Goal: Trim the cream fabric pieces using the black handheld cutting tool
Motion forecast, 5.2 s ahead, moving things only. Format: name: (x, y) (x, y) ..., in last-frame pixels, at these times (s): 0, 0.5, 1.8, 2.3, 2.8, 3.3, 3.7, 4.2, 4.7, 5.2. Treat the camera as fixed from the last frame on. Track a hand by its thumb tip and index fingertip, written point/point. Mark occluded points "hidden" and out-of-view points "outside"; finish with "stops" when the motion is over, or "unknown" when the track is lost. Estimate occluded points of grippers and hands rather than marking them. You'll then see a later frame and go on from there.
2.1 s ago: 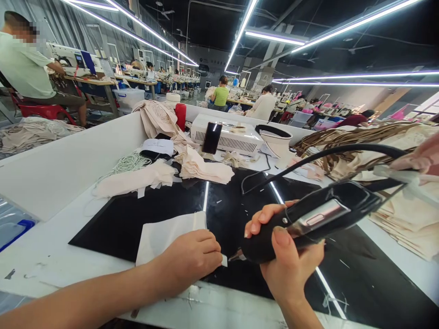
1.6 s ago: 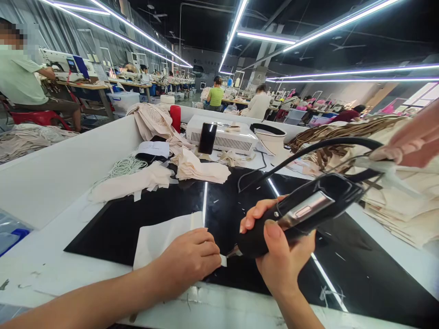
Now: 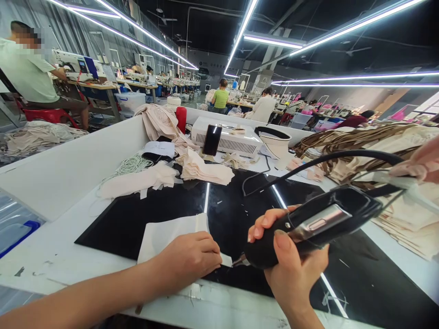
black handheld cutting tool: (316, 226) (318, 227) (317, 225) (304, 217) (292, 217) (305, 221) (307, 228) (318, 233) (313, 228) (296, 200)
cream fabric piece: (175, 230) (174, 232) (174, 235) (174, 237) (174, 237) (173, 236) (173, 235) (173, 236) (176, 233) (204, 242)
left hand: (221, 260)/(221, 266) (212, 262)/(215, 267) (211, 270)/(218, 270) (211, 275)/(218, 272) (212, 274)/(220, 271) (210, 273)/(218, 273) (211, 273)/(219, 273) (209, 273)/(218, 273) (207, 267)/(217, 265) (195, 258)/(194, 268)
right hand: (272, 225)/(288, 212) (276, 225)/(292, 213) (272, 225)/(292, 213) (262, 214)/(281, 207) (253, 215)/(273, 207) (264, 219)/(284, 209) (268, 229)/(283, 214) (274, 227)/(292, 214) (270, 227)/(288, 216) (266, 197)/(279, 196)

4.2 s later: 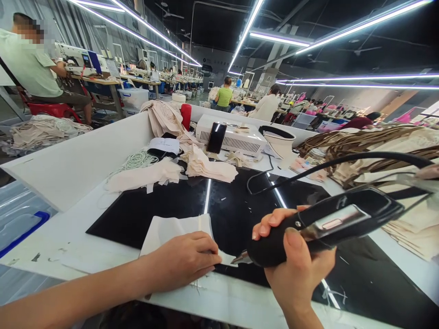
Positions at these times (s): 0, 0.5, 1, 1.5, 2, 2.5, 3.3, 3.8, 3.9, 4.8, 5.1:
black handheld cutting tool: (324, 227) (318, 223) (301, 196) (291, 190) (281, 187) (276, 191) (281, 204) (280, 204) (281, 206) (296, 210) (295, 209)
cream fabric piece: (178, 229) (181, 227) (209, 236) (194, 256) (191, 257) (191, 259) (189, 260) (188, 262) (187, 263) (204, 257) (197, 259)
left hand: (213, 266)/(222, 265) (212, 259)/(221, 258) (200, 251)/(198, 260) (214, 248)/(229, 226) (209, 254)/(221, 237) (211, 256)/(218, 239) (209, 255)/(221, 240) (210, 257)/(227, 239) (210, 257)/(227, 237) (193, 246)/(205, 252) (205, 229)/(214, 231)
right hand: (280, 221)/(298, 210) (276, 221)/(294, 211) (272, 193)/(285, 193) (259, 190)/(275, 184) (251, 189)/(267, 183) (250, 191)/(260, 190) (249, 203)/(262, 197) (249, 206)/(262, 197) (248, 208)/(262, 196) (261, 211)/(274, 199) (260, 212)/(272, 198)

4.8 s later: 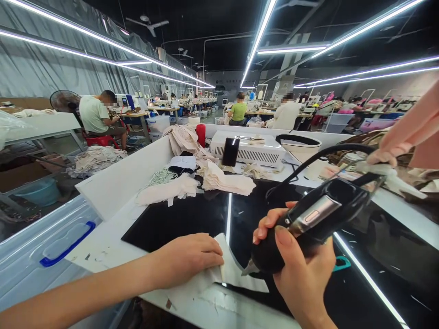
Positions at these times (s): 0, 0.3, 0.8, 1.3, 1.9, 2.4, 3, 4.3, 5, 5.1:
black handheld cutting tool: (312, 222) (312, 221) (321, 231) (315, 233) (270, 193) (271, 194) (278, 200) (286, 205) (290, 209) (292, 208)
cream fabric piece: (223, 272) (217, 275) (213, 276) (212, 279) (213, 281) (213, 281) (214, 285) (216, 286) stops
left hand: (212, 260)/(225, 268) (224, 243)/(233, 246) (221, 245)/(226, 250) (216, 250)/(224, 253) (219, 250)/(224, 255) (219, 250)/(224, 255) (219, 251)/(225, 257) (221, 265)/(229, 267) stops
right hand: (273, 222)/(289, 210) (273, 223)/(287, 210) (279, 233)/(292, 217) (277, 229)/(293, 215) (244, 193)/(263, 184) (244, 195)/(261, 185) (251, 201)/(268, 190) (253, 207)/(270, 197) (255, 210)/(274, 201) (257, 210)/(275, 200)

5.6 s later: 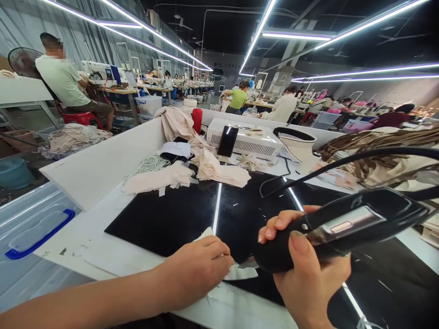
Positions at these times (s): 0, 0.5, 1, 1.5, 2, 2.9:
black handheld cutting tool: (340, 228) (344, 234) (338, 228) (326, 224) (317, 221) (325, 216)
cream fabric piece: (223, 274) (204, 244) (204, 243) (203, 243) (203, 242) (200, 275)
left hand: (225, 266)/(233, 268) (224, 270)/(228, 277) (221, 270)/(232, 276) (217, 270)/(232, 275) (212, 268)/(228, 275) (211, 241)/(218, 243)
right hand: (287, 226)/(304, 211) (292, 231)/(311, 216) (287, 226)/(307, 211) (278, 221)/(298, 209) (273, 219)/(292, 206) (281, 214)/(300, 209)

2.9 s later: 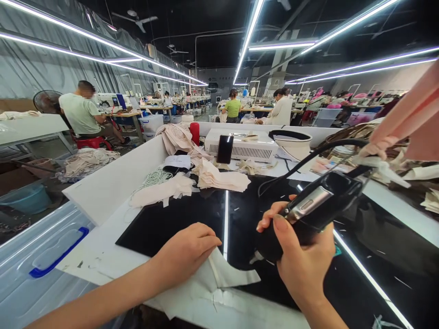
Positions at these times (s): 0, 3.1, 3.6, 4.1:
black handheld cutting tool: (309, 210) hidden hidden (353, 190)
cream fabric piece: hidden (172, 191) (172, 190) (182, 215)
left hand: (214, 247)/(222, 249) (179, 179)/(176, 177) (175, 178)/(172, 174) (189, 197)/(185, 199)
right hand: (270, 213)/(288, 206) (230, 197)/(228, 197) unknown

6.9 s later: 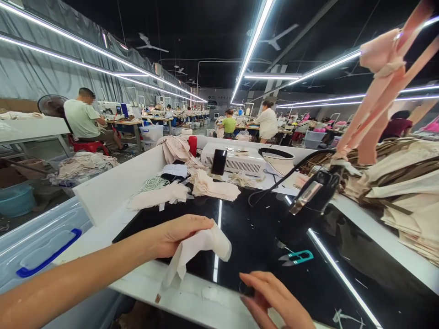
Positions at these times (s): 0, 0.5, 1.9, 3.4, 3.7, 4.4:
black handheld cutting tool: (314, 196) (314, 196) (314, 196) (314, 196) (303, 202) (274, 217)
cream fabric piece: hidden (210, 245) (212, 234) (201, 237) (200, 237) (198, 235)

